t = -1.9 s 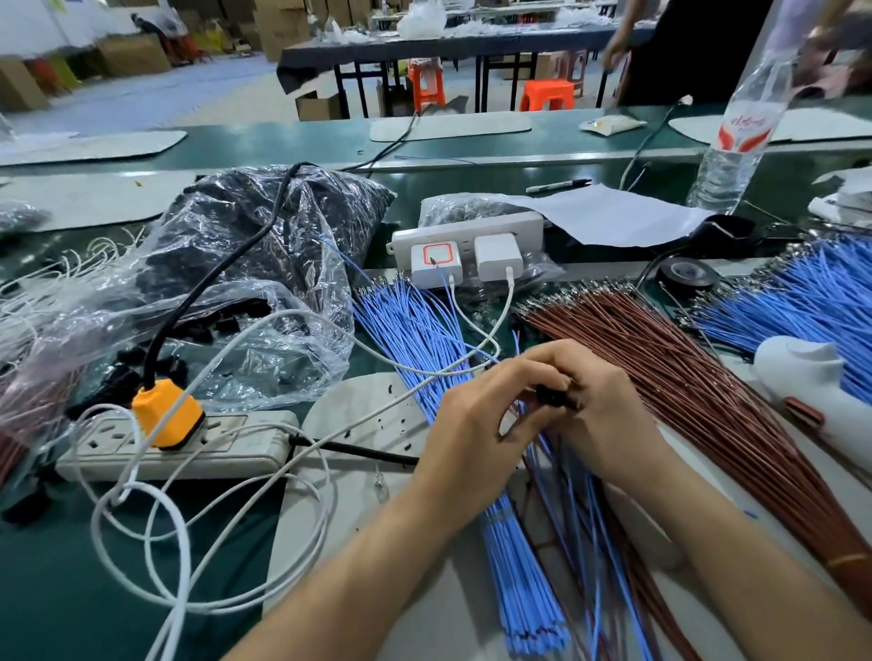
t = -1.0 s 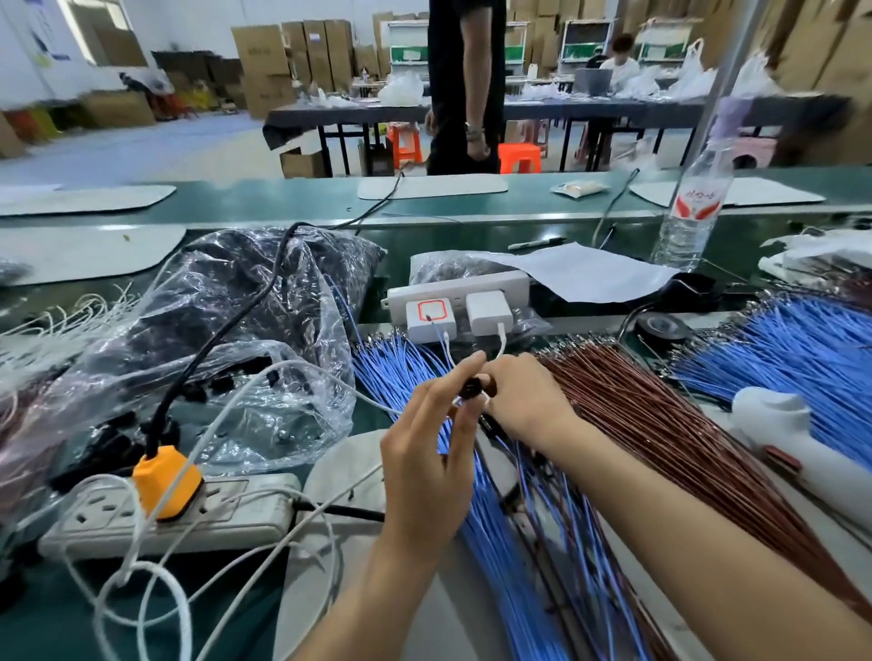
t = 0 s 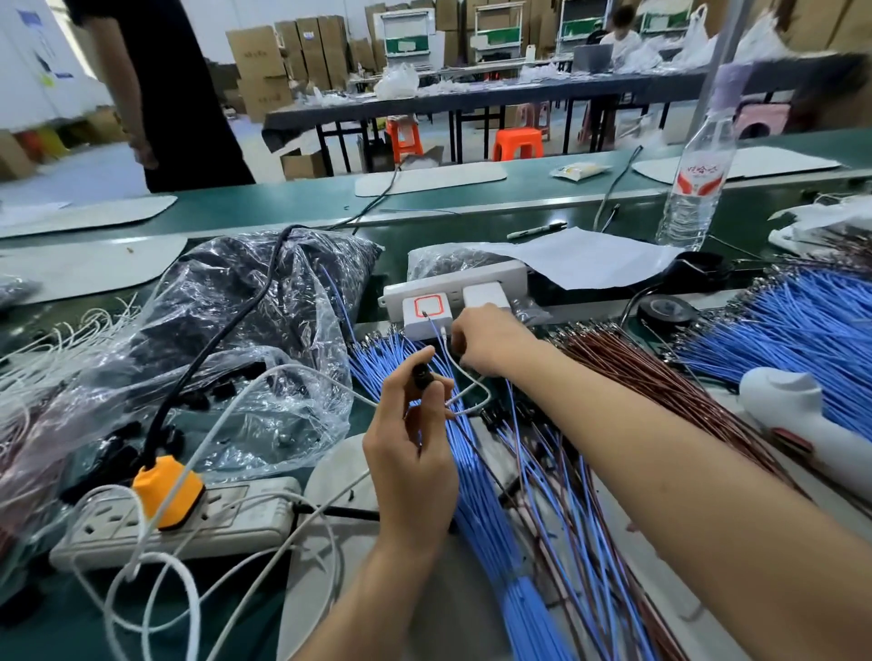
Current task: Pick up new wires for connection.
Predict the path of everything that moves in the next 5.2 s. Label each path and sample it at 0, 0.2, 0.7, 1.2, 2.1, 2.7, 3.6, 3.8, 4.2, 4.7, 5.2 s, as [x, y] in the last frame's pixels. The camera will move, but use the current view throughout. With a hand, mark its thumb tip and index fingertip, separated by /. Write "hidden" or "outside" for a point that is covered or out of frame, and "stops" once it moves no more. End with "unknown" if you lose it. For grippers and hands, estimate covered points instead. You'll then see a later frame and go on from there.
small black connector: [422, 373] [432, 379] [470, 392] [495, 404] [521, 428] [521, 435] [502, 408] [516, 416] [524, 427] [527, 428] [536, 426]
left hand: [431, 382]/[430, 351] [442, 385]/[444, 353] [482, 398]/[483, 371] [501, 415]/[507, 386] [527, 433]/[528, 402] [531, 444]/[531, 423] [507, 419]/[516, 399] [522, 422]/[524, 403] [537, 434]/[536, 406] [528, 431]/[533, 402] [523, 424]/[531, 398]
right hand: [470, 344]/[458, 336] [469, 340]/[459, 335] [472, 346]/[462, 340] [555, 419]/[547, 398] [544, 428]/[539, 409] [545, 438]/[543, 420] [563, 409]/[554, 407] [560, 412]/[552, 402] [545, 428]/[538, 416] [545, 425]/[541, 418] [553, 422]/[544, 413]

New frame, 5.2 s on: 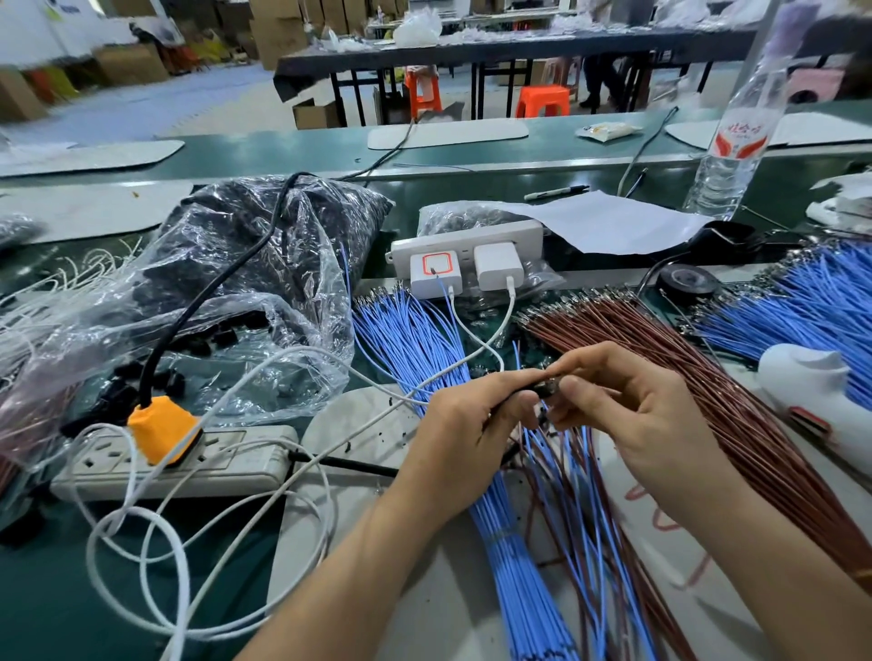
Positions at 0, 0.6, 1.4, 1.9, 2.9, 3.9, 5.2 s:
small black connector: [541, 388] [536, 393] [537, 390] [525, 386] [529, 398] [535, 394] [527, 401]
left hand: [528, 386]/[538, 360] [538, 391]/[545, 364] [538, 389]/[547, 373] [524, 391]/[539, 368] [529, 407]/[532, 386] [538, 402]/[540, 371] [533, 408]/[540, 381]
right hand: [559, 385]/[550, 375] [558, 391]/[549, 385] [569, 383]/[558, 380] [557, 385]/[551, 376] [552, 402]/[542, 397] [548, 394]/[553, 392] [551, 396]/[552, 398]

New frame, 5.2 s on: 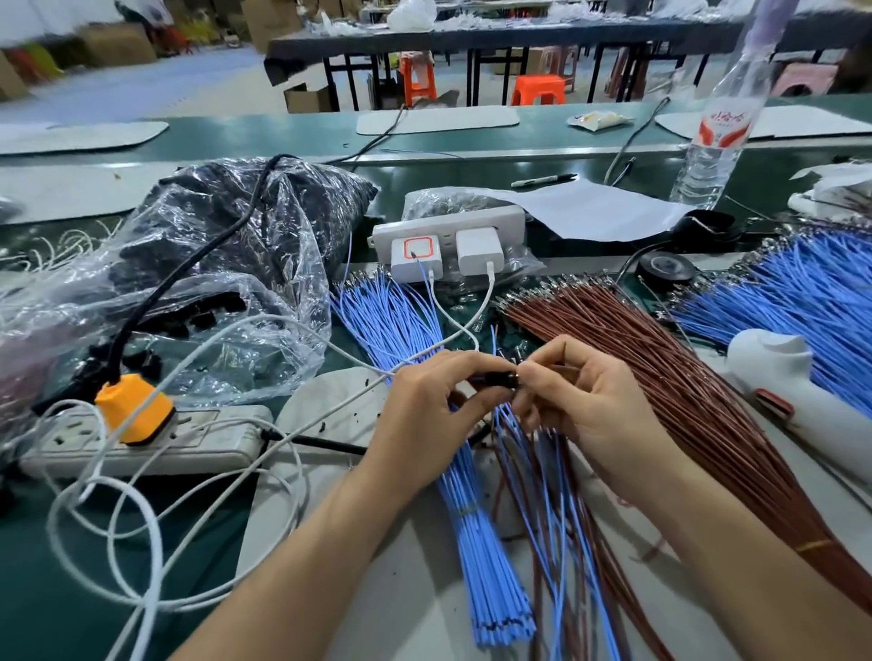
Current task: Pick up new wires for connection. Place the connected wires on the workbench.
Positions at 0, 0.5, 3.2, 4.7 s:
left hand: [506, 388]/[513, 362] [501, 388]/[508, 367] [258, 372]/[263, 396] [439, 372]/[421, 397]
right hand: [520, 374]/[523, 377] [518, 383]/[518, 383] [524, 373]/[531, 305] [440, 438]/[473, 445]

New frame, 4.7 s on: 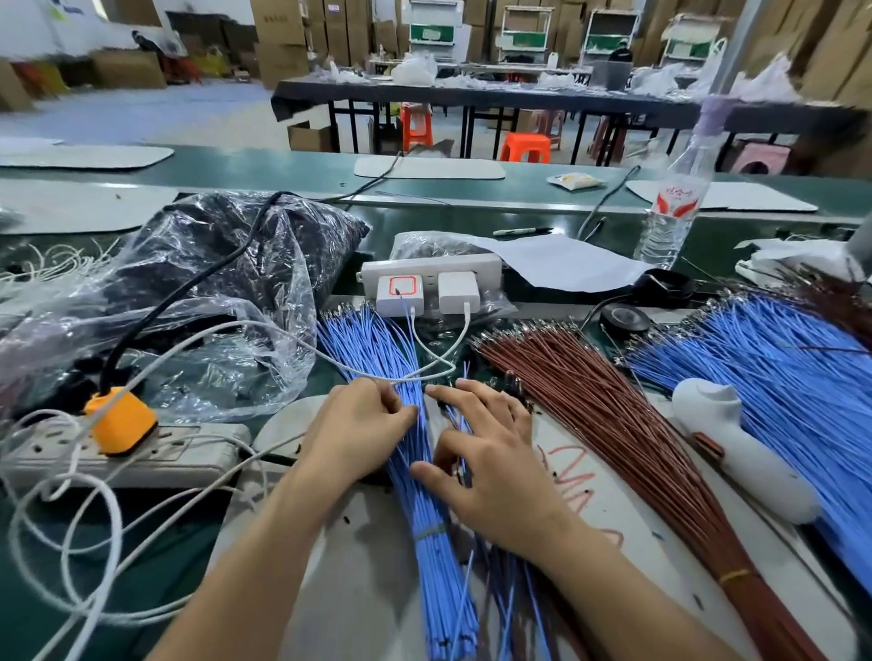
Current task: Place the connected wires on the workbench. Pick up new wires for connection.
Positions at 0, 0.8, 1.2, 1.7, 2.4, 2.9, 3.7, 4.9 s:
small black connector: hidden hidden hidden [448, 392] [458, 401] [464, 410] [470, 392] [502, 387]
single blue wire: hidden [526, 379] [642, 263] [596, 347] [600, 363] [597, 369] [585, 389] [437, 342]
left hand: [413, 401]/[394, 424] [439, 394]/[467, 410] [413, 392]/[432, 351] [466, 406]/[463, 384] [467, 411]/[468, 392] [469, 416]/[479, 392] [466, 405]/[465, 398] [420, 390]/[415, 363]
right hand: [408, 462]/[439, 472] [541, 348]/[533, 360] [654, 304]/[629, 289] [552, 355]/[515, 354] [544, 357]/[515, 377] [512, 367]/[490, 392] [477, 397]/[468, 373] [489, 391]/[500, 376]

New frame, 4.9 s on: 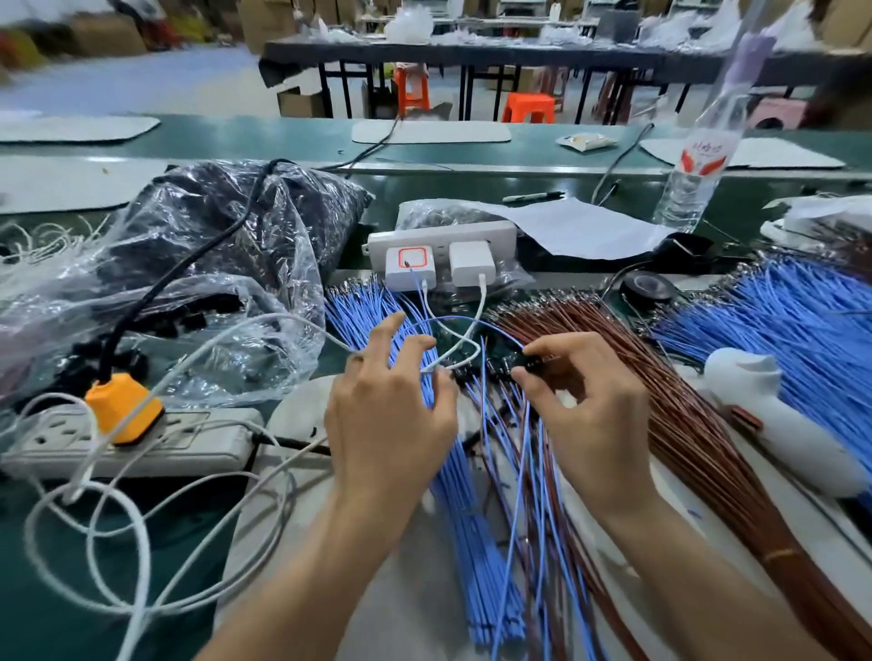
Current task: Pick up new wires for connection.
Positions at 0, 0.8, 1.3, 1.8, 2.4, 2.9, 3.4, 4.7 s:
small black connector: [529, 364] [517, 377] [512, 380] [510, 381] [513, 380] [514, 376] [483, 365] [470, 352]
single blue wire: [456, 318] [396, 338] [393, 336] [392, 336] [395, 336] [392, 336] [381, 328] [375, 330]
left hand: [440, 368]/[432, 340] [504, 382]/[497, 378] [500, 378]/[495, 374] [495, 385]/[495, 375] [497, 387]/[498, 380] [503, 389]/[509, 381] [490, 371]/[501, 334] [481, 359]/[488, 342]
right hand: [514, 367]/[526, 352] [497, 382]/[514, 363] [495, 383]/[508, 370] [495, 384]/[507, 370] [498, 382]/[513, 369] [497, 382]/[509, 366] [579, 373]/[582, 372] [503, 371]/[497, 353]

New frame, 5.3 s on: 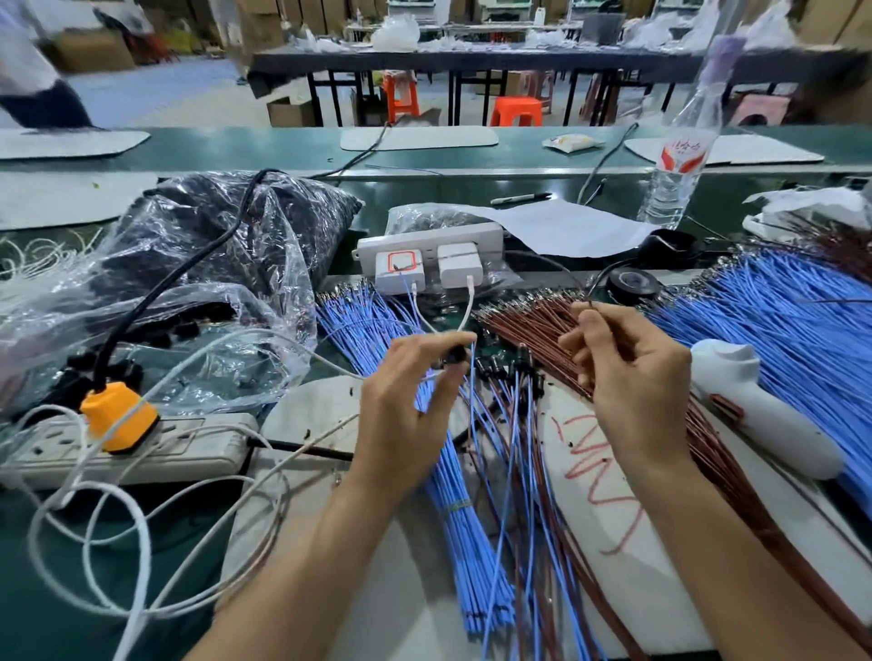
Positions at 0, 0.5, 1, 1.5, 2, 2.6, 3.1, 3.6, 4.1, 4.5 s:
small black connector: [455, 354] [489, 379] [489, 379] [490, 383] [490, 379] [479, 364] [449, 340] [435, 352] [414, 344] [469, 363]
single blue wire: [357, 323] [371, 327] hidden hidden hidden [365, 331] [358, 337] [357, 344] [444, 427] [461, 436]
single brown wire: [552, 264] [581, 282] [578, 279] [573, 288] [580, 318] [566, 318] [524, 269] [463, 461] [450, 448] [473, 450]
left hand: [460, 357]/[470, 333] [494, 387]/[502, 362] [494, 387]/[504, 356] [497, 391]/[505, 359] [494, 386]/[499, 360] [484, 372]/[483, 346] [461, 351]/[457, 340] [430, 346]/[448, 322] [416, 336]/[425, 314] [466, 360]/[482, 342]
right hand: [585, 308]/[570, 314] [554, 327]/[549, 334] [533, 337]/[527, 341] [526, 340]/[524, 352] [520, 337]/[507, 331] [485, 375]/[485, 336] [469, 401]/[476, 367] [496, 570]/[471, 563] [446, 472]/[442, 495] [462, 416]/[457, 431]

